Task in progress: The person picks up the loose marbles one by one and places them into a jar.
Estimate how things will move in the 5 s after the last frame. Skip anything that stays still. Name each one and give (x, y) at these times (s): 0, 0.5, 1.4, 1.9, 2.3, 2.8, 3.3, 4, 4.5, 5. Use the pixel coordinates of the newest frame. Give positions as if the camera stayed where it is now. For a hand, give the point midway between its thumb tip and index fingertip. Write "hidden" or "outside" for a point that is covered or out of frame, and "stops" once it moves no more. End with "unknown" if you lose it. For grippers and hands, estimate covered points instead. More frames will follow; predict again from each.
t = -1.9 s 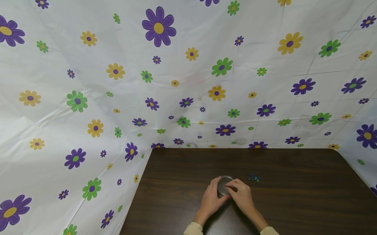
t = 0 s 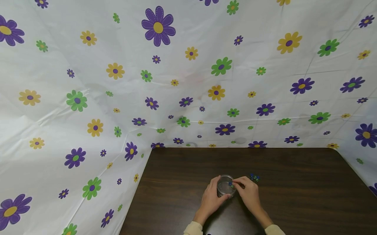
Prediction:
green glass marble: (257, 180) (257, 180) (257, 180) (257, 180) (257, 180) (256, 180) (255, 179) (256, 179) (257, 178) (253, 173)
right hand: (237, 184) (248, 180) (260, 179) (261, 179) (261, 179) (260, 180) (259, 182) (259, 183) (261, 181) (257, 175)

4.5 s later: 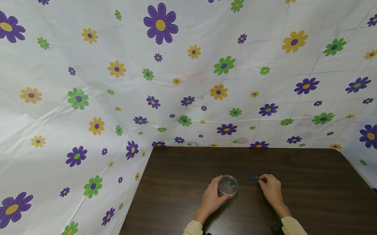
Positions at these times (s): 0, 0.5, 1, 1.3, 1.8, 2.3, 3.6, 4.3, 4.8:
green glass marble: (259, 179) (255, 173) (244, 175) (236, 179) (229, 183) (231, 182) hidden hidden hidden
right hand: (263, 182) (259, 176) (248, 177) (239, 182) (233, 185) (235, 184) (236, 184) (261, 175) (264, 175)

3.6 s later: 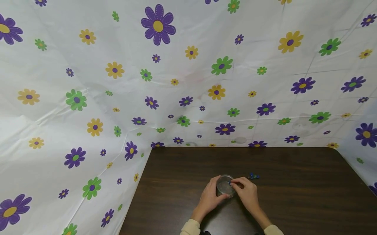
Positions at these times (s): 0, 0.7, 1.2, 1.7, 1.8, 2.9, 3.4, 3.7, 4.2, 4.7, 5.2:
blue glass marble: (258, 177) (258, 177) (258, 177) (258, 177) (258, 177) (257, 176) (256, 175) (256, 175) (258, 174) (255, 173) (242, 176)
right hand: (235, 184) (259, 174) (263, 175) (262, 176) (262, 177) (261, 176) (261, 176) (261, 176) (263, 176) (260, 175) (246, 177)

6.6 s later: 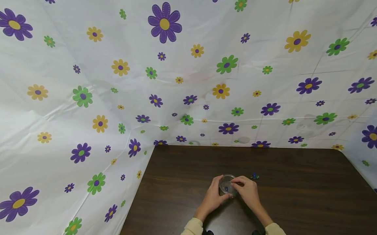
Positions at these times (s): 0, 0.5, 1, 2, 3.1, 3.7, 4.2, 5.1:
right hand: (234, 184) (235, 184) (236, 182) (262, 175) stops

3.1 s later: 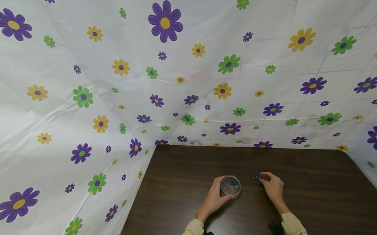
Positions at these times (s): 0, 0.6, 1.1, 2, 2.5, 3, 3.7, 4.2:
green glass marble: (259, 178) (259, 178) (259, 176) (260, 176) (262, 176) (260, 175) (243, 178) (238, 181)
right hand: (264, 178) (264, 178) (264, 177) (264, 177) (267, 178) (263, 176) (246, 179) (241, 183)

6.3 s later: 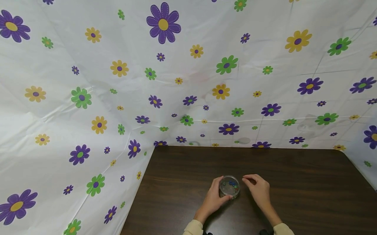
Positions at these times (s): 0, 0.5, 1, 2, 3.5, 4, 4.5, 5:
right hand: (246, 180) (252, 179) (259, 178) (262, 179) (259, 180) stops

